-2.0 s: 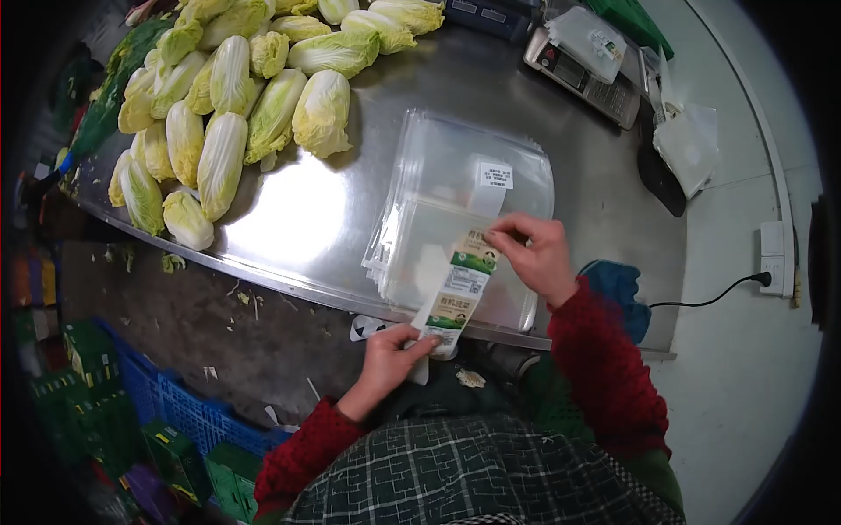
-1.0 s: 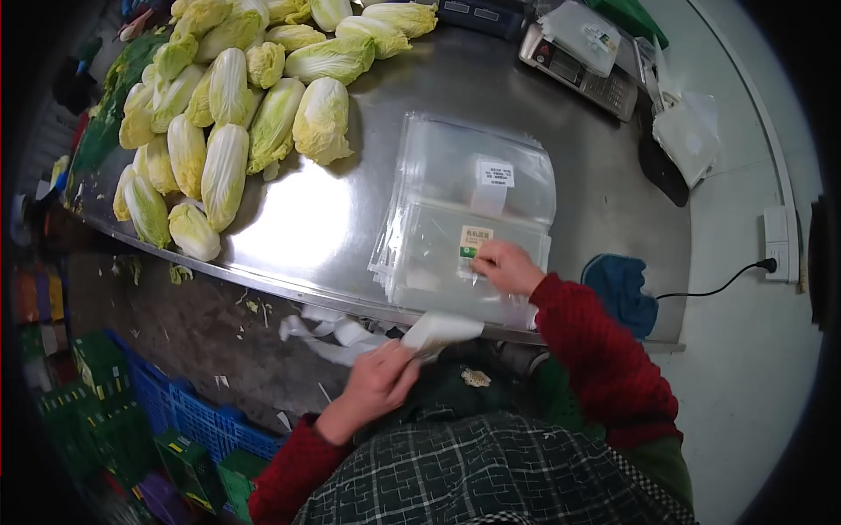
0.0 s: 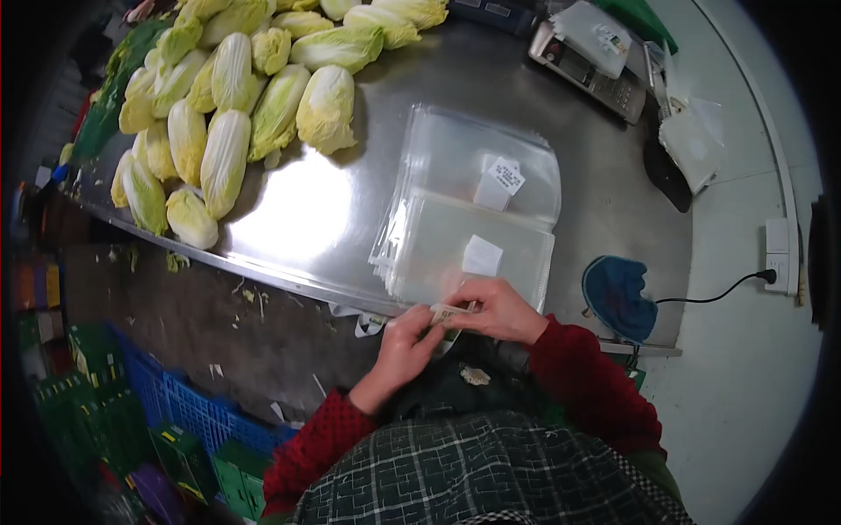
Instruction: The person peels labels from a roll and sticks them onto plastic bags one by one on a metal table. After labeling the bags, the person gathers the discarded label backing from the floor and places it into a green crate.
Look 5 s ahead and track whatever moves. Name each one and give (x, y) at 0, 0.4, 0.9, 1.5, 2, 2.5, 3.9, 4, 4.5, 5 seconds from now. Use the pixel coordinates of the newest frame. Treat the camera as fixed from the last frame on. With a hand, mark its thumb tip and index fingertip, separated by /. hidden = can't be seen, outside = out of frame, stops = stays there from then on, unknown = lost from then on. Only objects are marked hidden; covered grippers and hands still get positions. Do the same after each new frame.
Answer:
strip of labels on white backing: (443, 325) (458, 333) (493, 307) (466, 301) (444, 335) (496, 322) (465, 315) (470, 319) (470, 295) (454, 333)
printed sticker label: (447, 315) (487, 244) (480, 244) hidden hidden hidden hidden hidden hidden hidden
printed sticker label: hidden hidden hidden (468, 293) (492, 242) (476, 244) hidden hidden hidden hidden
left hand: (441, 326)/(437, 320) (455, 350)/(450, 345) (475, 333)/(469, 323) (470, 297)/(467, 288) (434, 351)/(431, 347) (466, 341)/(468, 333) (455, 350)/(454, 337) (467, 350)/(466, 338) (461, 303)/(454, 304) (452, 330)/(449, 325)
right hand: (452, 320)/(446, 302) (485, 239)/(493, 218) (477, 268)/(481, 266) (479, 289)/(479, 279) (494, 221)/(499, 207) (471, 269)/(480, 266) (477, 262)/(483, 236) (470, 283)/(475, 267) (484, 277)/(483, 263) (486, 268)/(488, 257)

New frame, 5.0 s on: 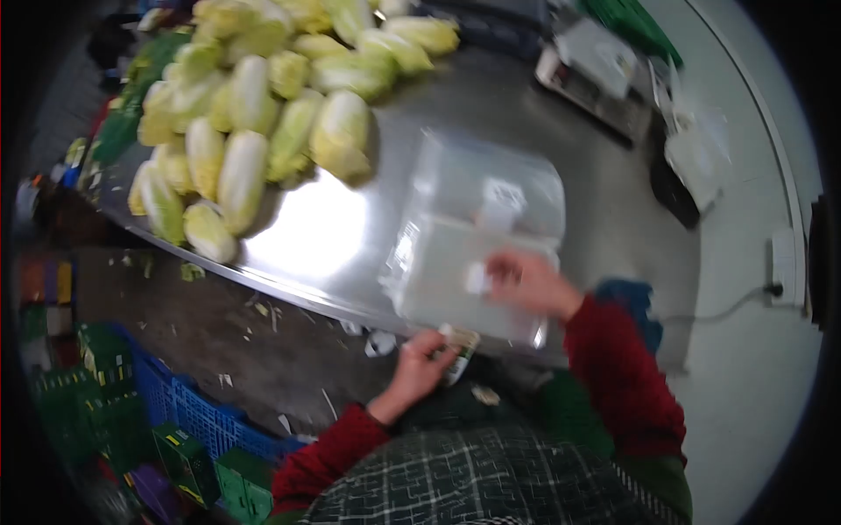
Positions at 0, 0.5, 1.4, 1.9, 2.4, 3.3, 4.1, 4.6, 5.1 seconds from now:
strip of labels on white backing: (457, 352) (463, 343) (486, 319) (472, 316) (464, 352) (473, 316) (458, 350) (489, 329) (472, 315)
printed sticker label: hidden (462, 334) (478, 272) hidden hidden hidden hidden hidden hidden
printed sticker label: hidden hidden hidden (475, 313) (479, 274) hidden hidden hidden hidden
clear plastic bag: hidden hidden hidden (474, 285) (474, 285) (487, 215) hidden hidden hidden
left hand: (456, 349)/(453, 345) (465, 340)/(460, 335) (467, 334)/(464, 325) (467, 323)/(461, 315) (458, 364)/(456, 354) (467, 328)/(472, 314) (462, 364)/(451, 358) (471, 350)/(468, 340) (469, 317)/(457, 306)
right hand: (488, 290)/(491, 280) (469, 330)/(474, 325) (479, 290)/(486, 291) (480, 313)/(484, 304) (476, 282)/(486, 253) (514, 220)/(514, 226) (490, 259)/(494, 241) (474, 290)/(482, 287) (479, 306)/(481, 297)

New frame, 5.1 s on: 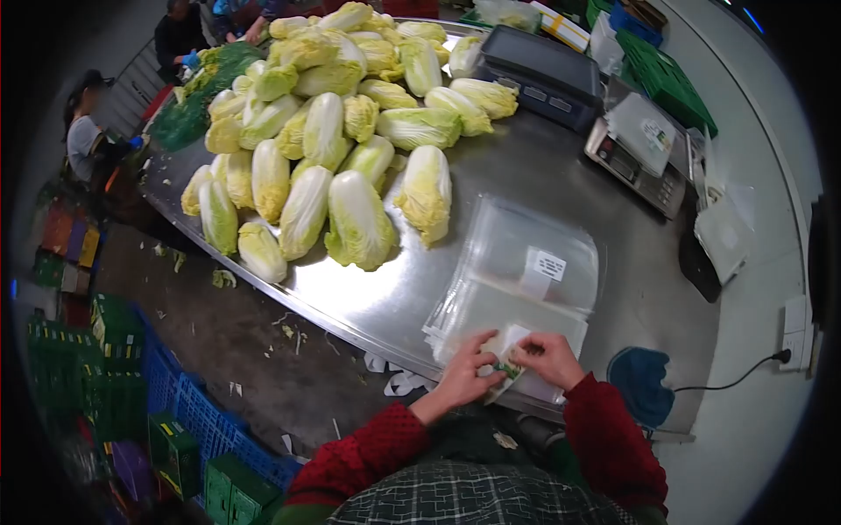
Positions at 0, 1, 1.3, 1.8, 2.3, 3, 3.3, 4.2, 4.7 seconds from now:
strip of labels on white backing: (507, 365) (508, 360) (500, 357) (489, 390) (524, 381) (497, 379) (498, 375) (490, 389) (508, 362)
printed sticker label: hidden hidden (504, 353) (526, 327) (519, 329) hidden hidden hidden hidden
printed sticker label: hidden hidden hidden hidden hidden (498, 374) (498, 363) (516, 329) hidden
clear plastic bag: hidden hidden hidden hidden hidden (516, 334) (516, 334) (516, 334) (544, 274)
left hand: (505, 366)/(495, 356) (503, 377)/(496, 371) (493, 372)/(494, 365) (486, 407)/(480, 403) (500, 398)/(499, 394) (503, 383)/(495, 378) (502, 384)/(502, 364) (487, 406)/(487, 393) (499, 380)/(490, 378)
right hand: (515, 358)/(517, 349) (532, 317)/(533, 314) (519, 344)/(521, 336) (538, 318)/(545, 305) (511, 348)/(518, 347) (516, 361)/(515, 352) (511, 358)/(508, 349) (515, 342)/(531, 317) (587, 270)/(585, 267)

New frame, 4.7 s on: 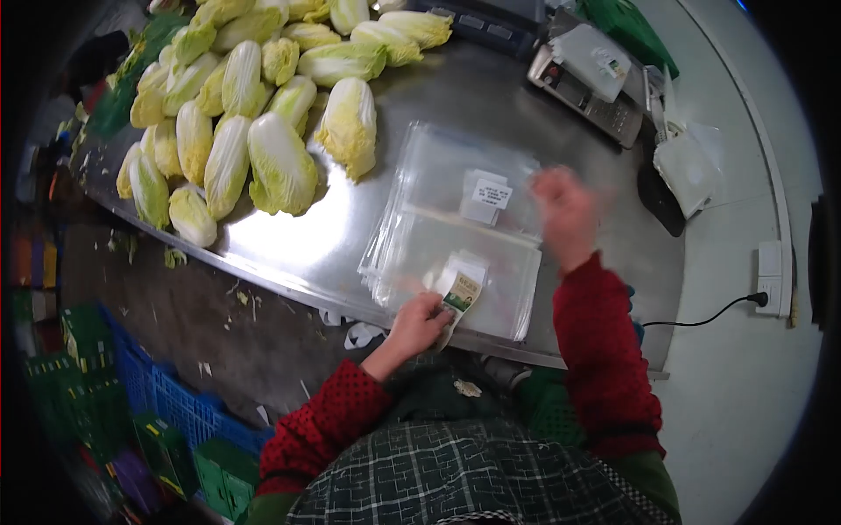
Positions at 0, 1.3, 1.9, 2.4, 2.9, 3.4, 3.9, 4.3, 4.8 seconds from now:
strip of labels on white backing: (456, 299) (469, 311) (454, 301) (443, 335) (479, 326) (452, 309) (448, 329) (481, 312) (452, 314)
printed sticker label: hidden hidden (464, 288) (473, 260) (464, 260) hidden hidden hidden hidden
printed sticker label: hidden hidden hidden hidden hidden (454, 301) (464, 264) (462, 263) hidden
left hand: (449, 319)/(439, 318) (451, 328)/(450, 320) (451, 311)/(446, 306) (440, 347)/(431, 343) (461, 350)/(455, 341) (454, 304)/(441, 297) (441, 357)/(438, 347) (450, 331)/(447, 324) (448, 308)/(443, 300)
right hand: (532, 190)/(530, 187) (470, 260)/(476, 266) (468, 284)/(470, 271) (480, 244)/(489, 233) (461, 283)/(469, 280) (464, 302)/(463, 292) (462, 264)/(476, 242) (462, 282)/(469, 278) (466, 297)/(469, 288)

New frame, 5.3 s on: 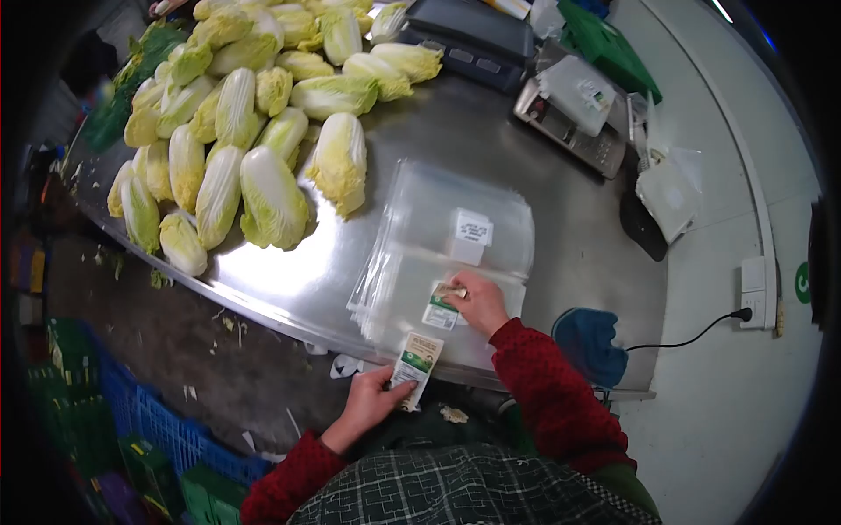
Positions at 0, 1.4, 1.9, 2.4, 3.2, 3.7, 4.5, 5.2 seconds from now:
strip of labels on white backing: (414, 367) (421, 377) (374, 351) (444, 330) (403, 362) (462, 365) (431, 343) (466, 343)
printed sticker label: hidden (420, 372) (453, 296) hidden hidden hidden hidden hidden
printed sticker label: hidden hidden hidden hidden hidden hidden (439, 323) (446, 287)
clear plastic bag: hidden (448, 307) (448, 307) (484, 228) hidden hidden hidden hidden
left hand: (413, 385)/(408, 374) (429, 369)/(425, 363) (360, 378)/(362, 359) (432, 355)/(426, 355) (399, 386)/(399, 375) (432, 384)/(433, 371) (423, 360)/(422, 354) (454, 359)/(450, 347)
right hand: (444, 300)/(454, 284) (435, 355)/(434, 347) (453, 297)/(471, 272) (511, 241)/(515, 242) (465, 300)/(475, 286) (441, 318)/(450, 312) (463, 306)/(463, 299) (445, 314)/(454, 309)

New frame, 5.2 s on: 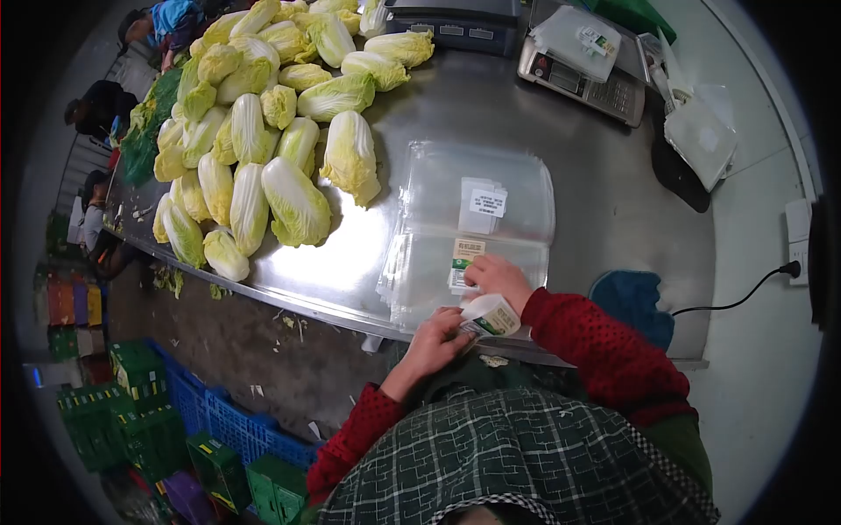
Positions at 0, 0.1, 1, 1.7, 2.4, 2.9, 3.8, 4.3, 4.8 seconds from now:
strip of labels on white backing: (486, 318) (492, 326) (463, 325) (482, 331) (462, 316) (457, 342) (467, 300) (457, 325) (472, 339)
printed sticker label: hidden hidden (464, 311) (468, 266) hidden hidden hidden hidden hidden
printed sticker label: hidden hidden hidden hidden hidden hidden hidden (457, 317) (470, 271)
clear plastic bag: hidden hidden hidden hidden hidden (469, 280) (469, 196) hidden hidden
left hand: (474, 335)/(470, 322) (478, 349)/(477, 341) (466, 318)/(458, 314) (465, 357)/(464, 345) (455, 338)/(452, 335) (454, 344)/(454, 335) (459, 327)/(460, 317) (456, 333)/(450, 336) (463, 365)/(460, 355)
right hand: (466, 290)/(475, 284) (468, 293)/(475, 287) (469, 310)/(470, 302) (465, 296)/(472, 285) (493, 227)/(494, 224) (466, 319)/(461, 310) (500, 195)/(501, 196) (468, 290)/(470, 283) (468, 308)/(473, 285)

